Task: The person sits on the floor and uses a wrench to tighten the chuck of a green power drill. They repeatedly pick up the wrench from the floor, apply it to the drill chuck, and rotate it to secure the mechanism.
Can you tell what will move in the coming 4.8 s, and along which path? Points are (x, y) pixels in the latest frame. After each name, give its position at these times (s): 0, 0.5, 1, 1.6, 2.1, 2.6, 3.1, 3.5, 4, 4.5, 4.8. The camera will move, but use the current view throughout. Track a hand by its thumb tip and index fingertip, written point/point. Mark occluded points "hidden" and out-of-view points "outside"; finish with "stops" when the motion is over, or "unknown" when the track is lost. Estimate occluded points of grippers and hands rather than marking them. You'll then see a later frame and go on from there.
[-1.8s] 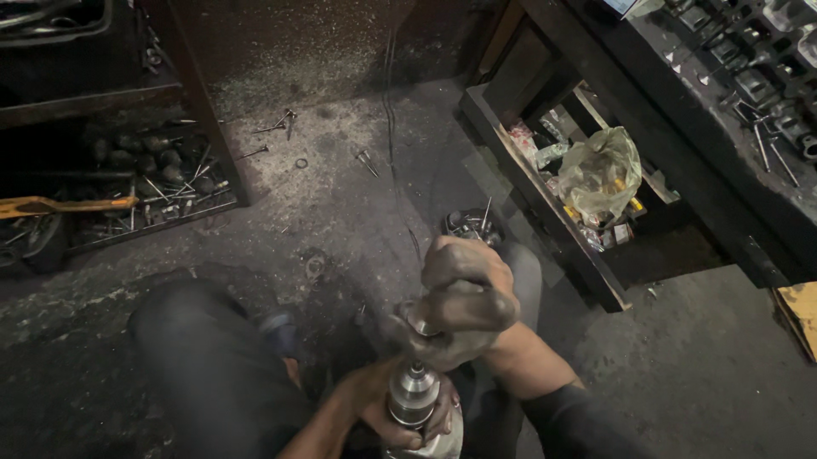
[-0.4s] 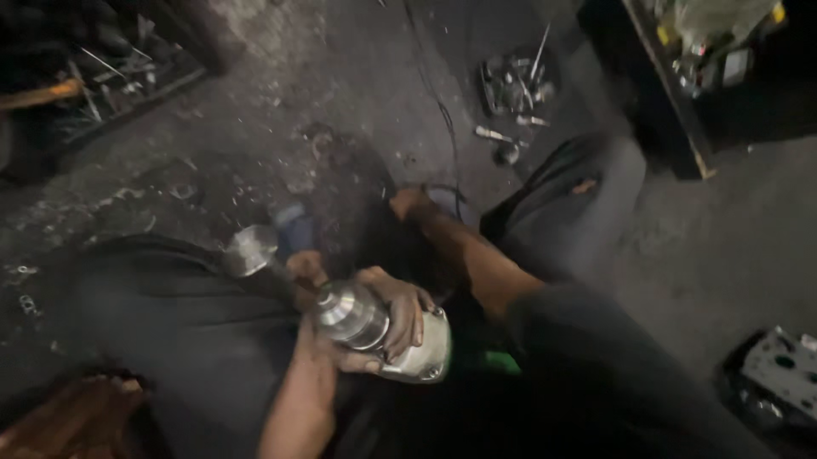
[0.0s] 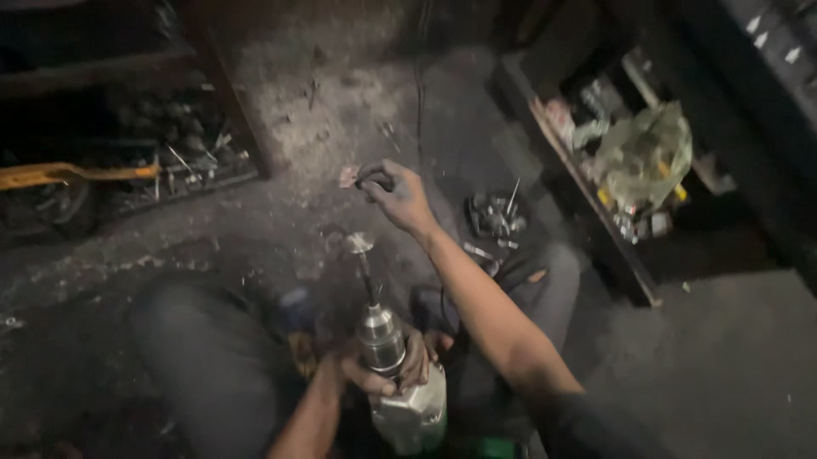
green power drill with valve in chuck: (408, 405) (408, 403) (398, 371) (399, 371) (401, 372) (405, 368) (403, 368) (401, 356) (402, 358) stops
small piece of sandpaper: (350, 176) (369, 210) (378, 204) (380, 215) (378, 226) (378, 226) (385, 213) (379, 193) (397, 205) stops
left hand: (388, 395)/(399, 372) (391, 389)/(405, 364) (387, 339)/(405, 326) (384, 331)/(400, 322) (389, 332)/(403, 325) (392, 333)/(407, 325) (397, 325)/(413, 318) (396, 315)/(412, 308) (397, 317)/(413, 309) (394, 319)/(410, 316) (395, 319)/(410, 315)
right hand: (368, 192)/(366, 184) (380, 213)/(388, 176) (392, 197)/(372, 200) (390, 203)/(377, 206) (383, 204)/(375, 219) (384, 209)/(374, 221) (401, 197)/(385, 203) (395, 183)/(389, 188) (409, 194)/(392, 196) (401, 195)/(381, 198) (409, 192)/(391, 193)

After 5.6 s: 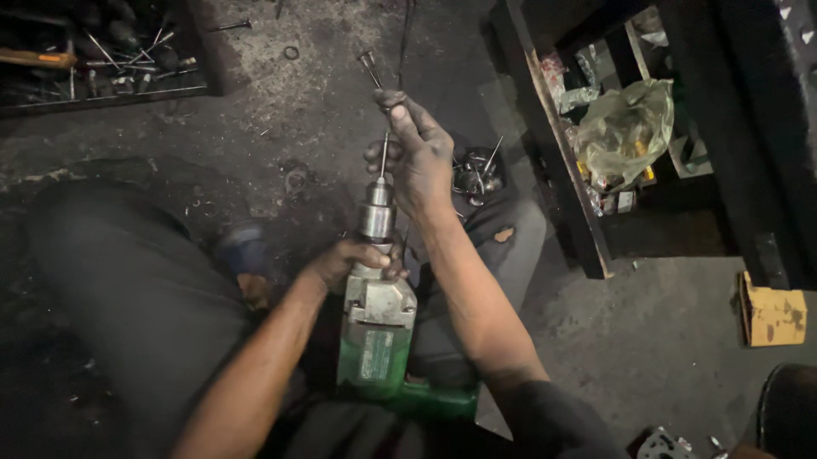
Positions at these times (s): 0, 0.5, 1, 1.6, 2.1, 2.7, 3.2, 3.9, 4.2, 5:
green power drill with valve in chuck: (379, 303) (378, 307) (377, 309) (382, 311) (368, 322) (383, 297) (396, 320) (385, 315) stops
small piece of sandpaper: (393, 105) (387, 108) (387, 113) (403, 128) (396, 164) (388, 204) hidden hidden hidden hidden
round gray grinding stone: hidden hidden hidden hidden hidden hidden (411, 103) (386, 118) (398, 111) (394, 127)
left hand: (380, 261)/(396, 256) (380, 266)/(395, 259) (378, 270)/(395, 262) (383, 274)/(398, 268) (356, 298)/(369, 285) (374, 281)/(384, 270) (387, 288)/(411, 244) (374, 282)/(394, 273) stops
right hand: (401, 110)/(387, 96) (395, 115)/(383, 99) (391, 121)/(385, 108) (372, 119)/(385, 112) (370, 202)/(378, 203) (379, 217)/(380, 211) (447, 99)/(393, 95) (421, 121)/(375, 107) (414, 118)/(390, 96) (431, 113)/(396, 127)

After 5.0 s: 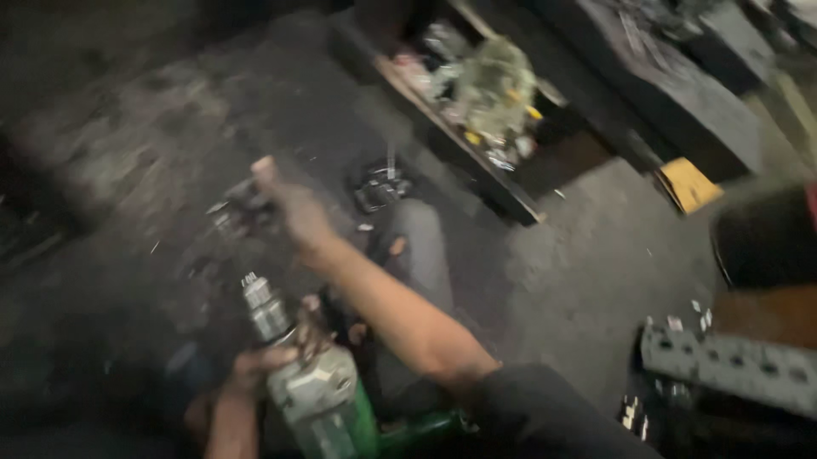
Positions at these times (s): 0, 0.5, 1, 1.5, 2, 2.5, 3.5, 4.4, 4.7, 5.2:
green power drill with valve in chuck: (317, 386) (320, 372) (314, 371) (308, 369) (302, 374) (298, 374) (303, 375) (305, 379) (307, 368) (311, 372)
small piece of sandpaper: (305, 288) (305, 288) (305, 288) (305, 288) (305, 288) (305, 288) (305, 288) (305, 288) (305, 288) (284, 265)
round gray grinding stone: (231, 201) (241, 203) (250, 207) (245, 209) (246, 201) (242, 213) (239, 217) hidden hidden hidden
left hand: (290, 354)/(309, 335) (293, 341)/(313, 312) (286, 337)/(305, 323) (280, 333)/(302, 318) (274, 337)/(298, 333) (268, 341)/(293, 334) (270, 343)/(294, 333) (272, 368)/(281, 346) (274, 364)/(281, 340) (281, 359)/(290, 336)
right hand: (267, 168)/(242, 194) (245, 207)/(227, 205) (248, 207)/(242, 207) (240, 207)/(238, 209) (250, 205)/(236, 190) (244, 210)/(226, 219) (232, 215)/(219, 220) (292, 239)/(298, 240) (302, 268)/(303, 266) (291, 276)/(289, 267)

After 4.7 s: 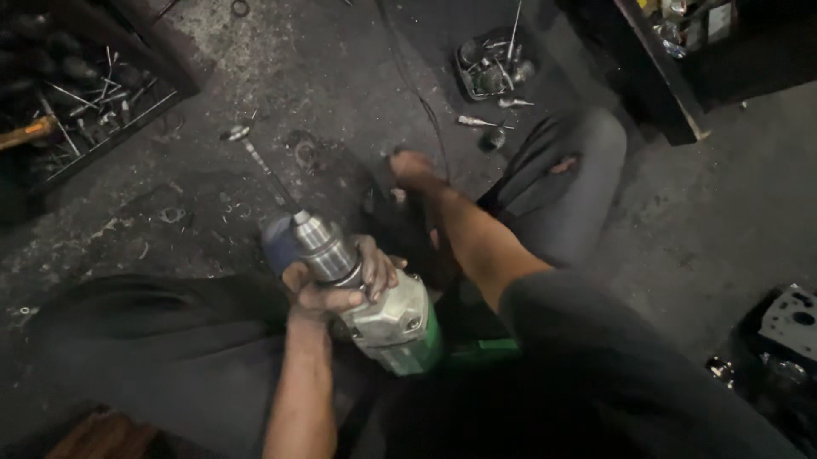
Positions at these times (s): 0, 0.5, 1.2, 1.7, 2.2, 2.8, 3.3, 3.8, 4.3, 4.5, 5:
green power drill with valve in chuck: (389, 316) (393, 318) (400, 318) (395, 311) (396, 303) (398, 313) (395, 313) (395, 304) stops
small piece of sandpaper: (398, 195) (381, 177) (331, 127) (328, 153) (337, 135) (320, 112) (306, 108) (304, 95) (318, 119) (315, 116) (321, 138)
left hand: (355, 305)/(365, 277) (363, 299)/(376, 272) (376, 286)/(394, 261) (374, 271)/(394, 258) (375, 261)/(398, 249) (378, 273)/(399, 258) (380, 272)/(399, 257) (380, 265)/(401, 250) (383, 254)/(403, 239) stops
right hand: (394, 166)/(395, 164) (381, 173)/(381, 163) (322, 122)/(318, 111) (360, 135)/(316, 124) (359, 135)/(328, 123) (333, 106)/(316, 83) (326, 104)/(307, 80) (325, 94)/(301, 82) (329, 103)/(310, 110) (322, 95)/(311, 103) (318, 116)/(324, 139)

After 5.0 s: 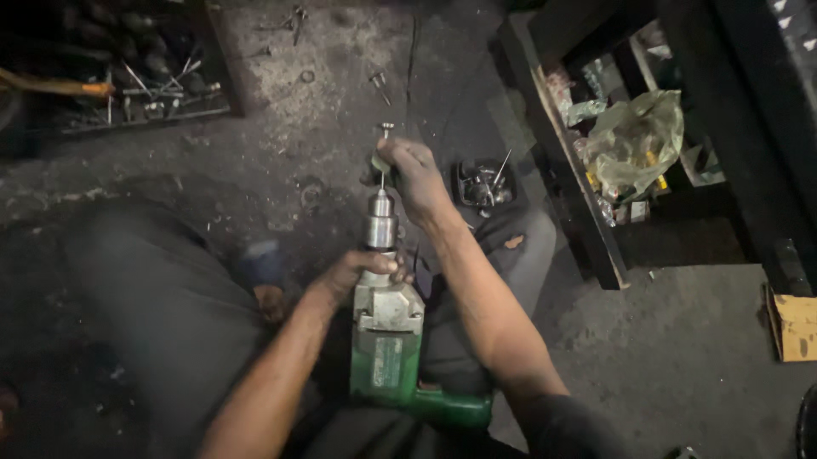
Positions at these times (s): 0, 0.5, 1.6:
green power drill with valve in chuck: (388, 310) (371, 280) (341, 301)
small piece of sandpaper: (380, 162) hidden (496, 246)
left hand: (388, 267)/(402, 263) (358, 226)/(367, 223) (255, 264)/(233, 250)
right hand: (383, 147)/(379, 165) (459, 388)/(442, 308) (469, 315)/(443, 294)

